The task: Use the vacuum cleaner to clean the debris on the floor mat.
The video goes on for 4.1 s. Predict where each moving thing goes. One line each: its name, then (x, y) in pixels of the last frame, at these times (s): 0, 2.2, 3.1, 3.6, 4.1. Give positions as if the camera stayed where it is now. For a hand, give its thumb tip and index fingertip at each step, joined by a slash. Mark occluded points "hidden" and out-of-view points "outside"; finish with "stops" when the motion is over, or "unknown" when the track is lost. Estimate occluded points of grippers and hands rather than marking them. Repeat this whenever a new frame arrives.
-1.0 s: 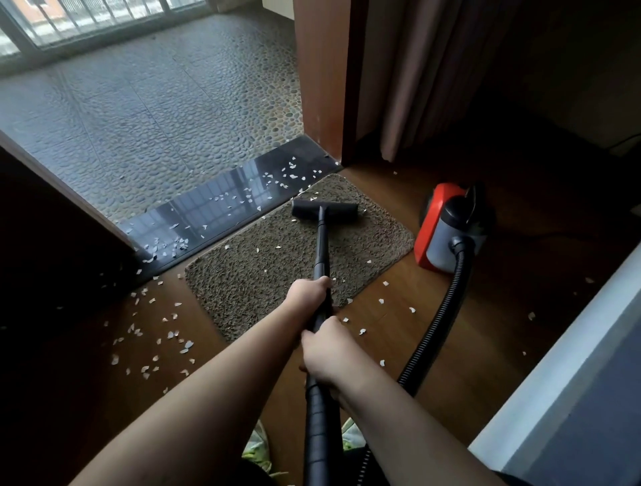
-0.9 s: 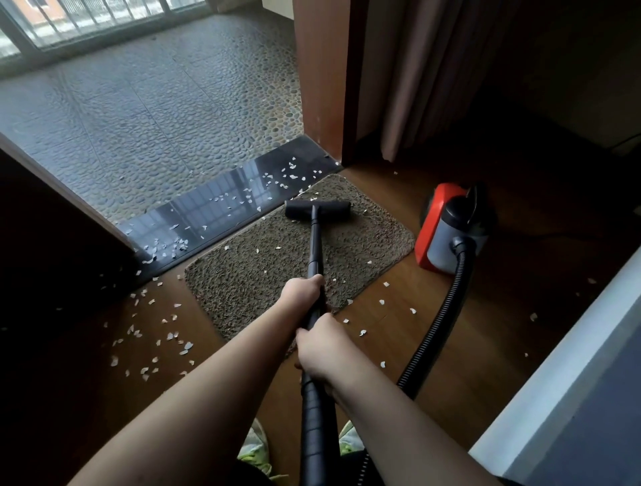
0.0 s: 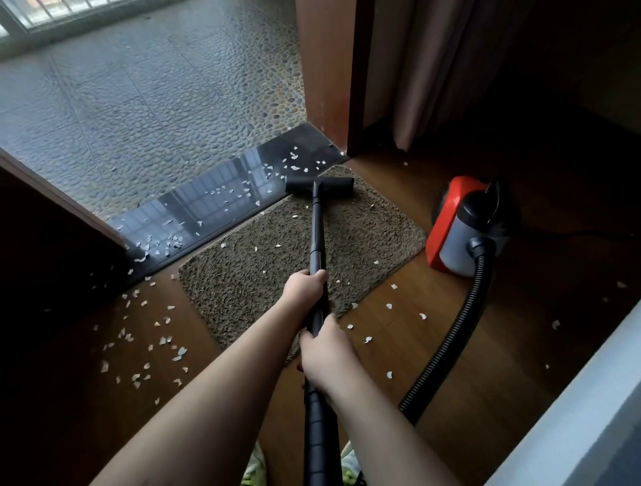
black vacuum wand with floor nozzle: (317, 269) (365, 301) (356, 291) (364, 281) (345, 309)
left hand: (324, 278)/(325, 284) (373, 292)/(365, 301) (363, 288)/(356, 300) (375, 282)/(366, 293) (350, 308)/(348, 322)
right hand: (303, 326)/(315, 318) (339, 363)/(339, 347) (334, 352)/(343, 348) (347, 341)/(356, 333) (310, 386)/(344, 358)

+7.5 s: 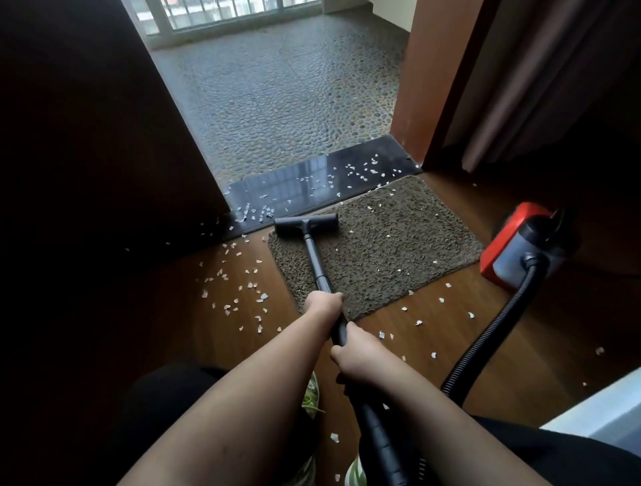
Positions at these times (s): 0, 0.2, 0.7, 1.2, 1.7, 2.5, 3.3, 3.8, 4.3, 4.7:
black vacuum wand with floor nozzle: (327, 295) (326, 290) (327, 287) (345, 305) (353, 295) (359, 288) (356, 266) (389, 200) (377, 203) (376, 224)
left hand: (339, 296)/(327, 301) (341, 292)/(327, 299) (345, 293)/(331, 299) (356, 312)/(343, 317) (360, 302)/(347, 306) (371, 295)/(358, 297) (372, 274)/(358, 279) (398, 224)/(387, 232) (387, 218)/(375, 230) (386, 222)/(378, 230)
right hand: (333, 347)/(340, 336) (330, 345)/(333, 332) (321, 336)/(333, 327) (336, 366)/(363, 339) (344, 346)/(369, 329) (332, 330)/(345, 321) (289, 368)/(312, 355) (396, 206)/(392, 202) (380, 192)/(378, 184) (375, 232)/(391, 239)

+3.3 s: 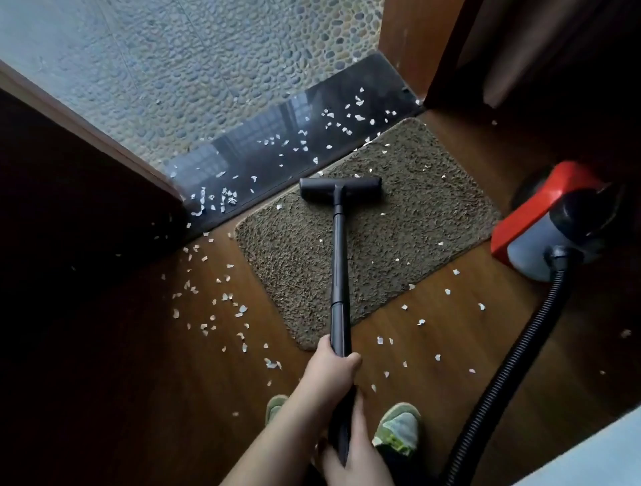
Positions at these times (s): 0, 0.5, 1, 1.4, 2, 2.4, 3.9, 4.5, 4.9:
black vacuum wand with floor nozzle: (340, 316) (378, 267) (362, 244) (363, 263) (379, 307) (362, 320) (355, 276) (374, 315) (367, 277)
left hand: (361, 357)/(344, 343) (395, 288)/(380, 289) (379, 244)/(363, 255) (377, 248)/(367, 255) (395, 306)/(378, 319) (369, 310)/(371, 326) (372, 269)/(357, 282) (385, 314)/(374, 328) (381, 270)/(368, 280)
right hand: (267, 483)/(297, 440) (388, 350)/(383, 313) (363, 266)/(357, 268) (361, 307)/(385, 297) (425, 403)/(434, 387) (391, 397)/(406, 370) (361, 332)/(388, 318) (396, 396)/(414, 371) (381, 336)/(400, 328)

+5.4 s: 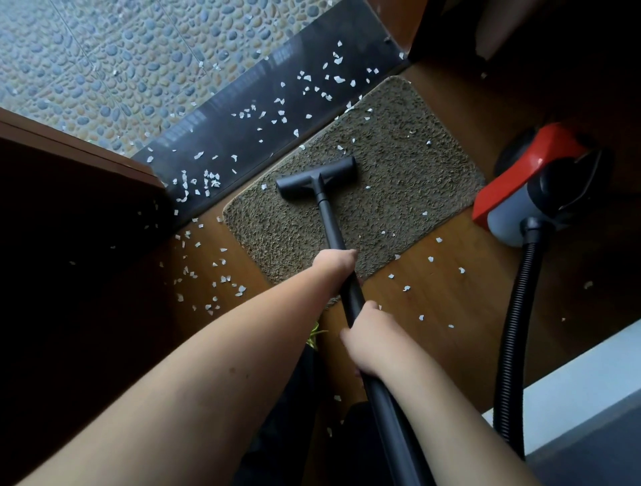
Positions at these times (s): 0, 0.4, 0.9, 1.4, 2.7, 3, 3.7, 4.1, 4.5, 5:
black vacuum wand with floor nozzle: (344, 269) (355, 302) (291, 278) (288, 273) (379, 269) (388, 302) (397, 300) (406, 338) (412, 359) (412, 345)
left hand: (358, 253)/(342, 263) (373, 296)/(362, 309) (305, 267)/(300, 278) (301, 258)/(294, 269) (389, 253)/(376, 256) (396, 289)/(386, 288) (410, 285)/(396, 286) (417, 328)/(400, 322) (417, 351)/(398, 340) (418, 336)/(402, 329)
right hand: (345, 336)/(367, 316) (371, 380)/(387, 353) (300, 338)/(318, 319) (294, 330)/(314, 309) (380, 320)/(396, 297) (389, 368)/(415, 332) (398, 361)/(422, 330) (408, 415)/(431, 377) (413, 450)/(438, 403) (413, 432)/(439, 390)

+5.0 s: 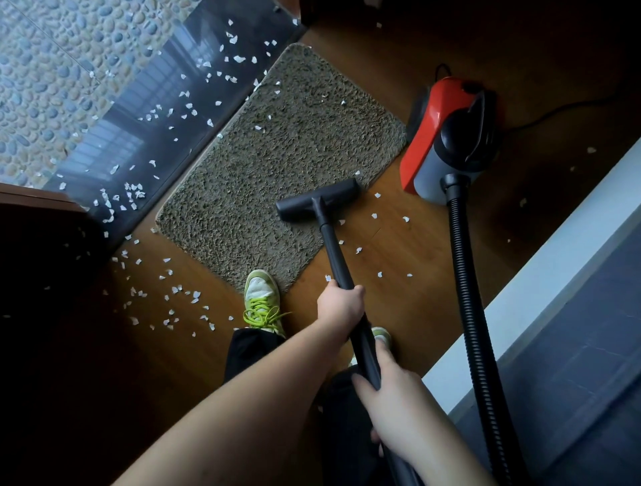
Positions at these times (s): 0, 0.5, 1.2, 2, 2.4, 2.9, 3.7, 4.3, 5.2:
black vacuum wand with floor nozzle: (348, 293) (342, 283) (341, 289) (354, 317) (356, 289) (346, 272) (360, 287) (363, 262) (356, 270)
left hand: (357, 284)/(344, 283) (352, 273)/(341, 274) (351, 281)/(338, 281) (362, 312)/(344, 306) (367, 281)/(352, 280) (361, 253)/(349, 258) (371, 279)/(356, 277) (372, 248)/(363, 249) (363, 267)/(349, 265)
right hand: (351, 370)/(375, 325) (348, 357)/(369, 314) (348, 364)/(366, 324) (365, 402)/(388, 353) (363, 364)/(383, 323) (347, 322)/(369, 287) (363, 357)/(386, 316) (368, 313)/(387, 282) (360, 336)/(381, 296)

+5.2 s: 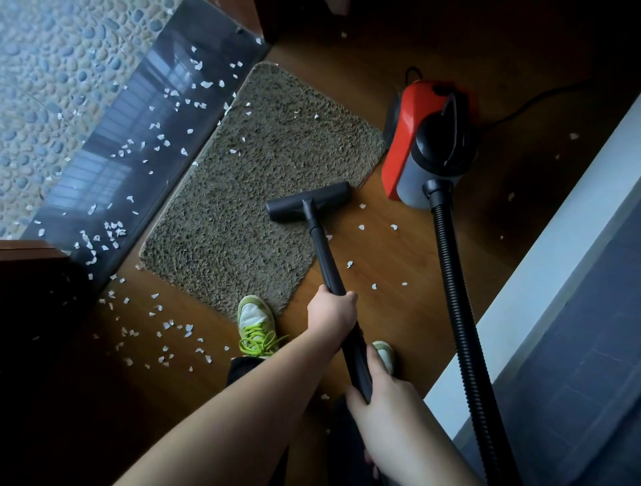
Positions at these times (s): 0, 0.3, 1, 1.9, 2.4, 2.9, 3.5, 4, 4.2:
black vacuum wand with floor nozzle: (339, 297) (296, 260) (247, 202) (257, 199) (250, 179) (271, 202) (264, 201) stops
left hand: (347, 290)/(335, 288) (305, 243)/(297, 247) (264, 200)/(252, 206) (272, 198)/(256, 208) (273, 167)/(259, 185) (292, 208)/(272, 217) (281, 196)/(274, 210) (283, 187)/(275, 203) (276, 188)/(265, 199)
right hand: (344, 376)/(364, 326) (296, 315)/(314, 273) (242, 231)/(242, 240) (247, 223)/(242, 219) (240, 203)/(241, 194) (285, 241)/(282, 216) (274, 241)/(272, 213) (270, 232)/(276, 218) (274, 231)/(269, 225)

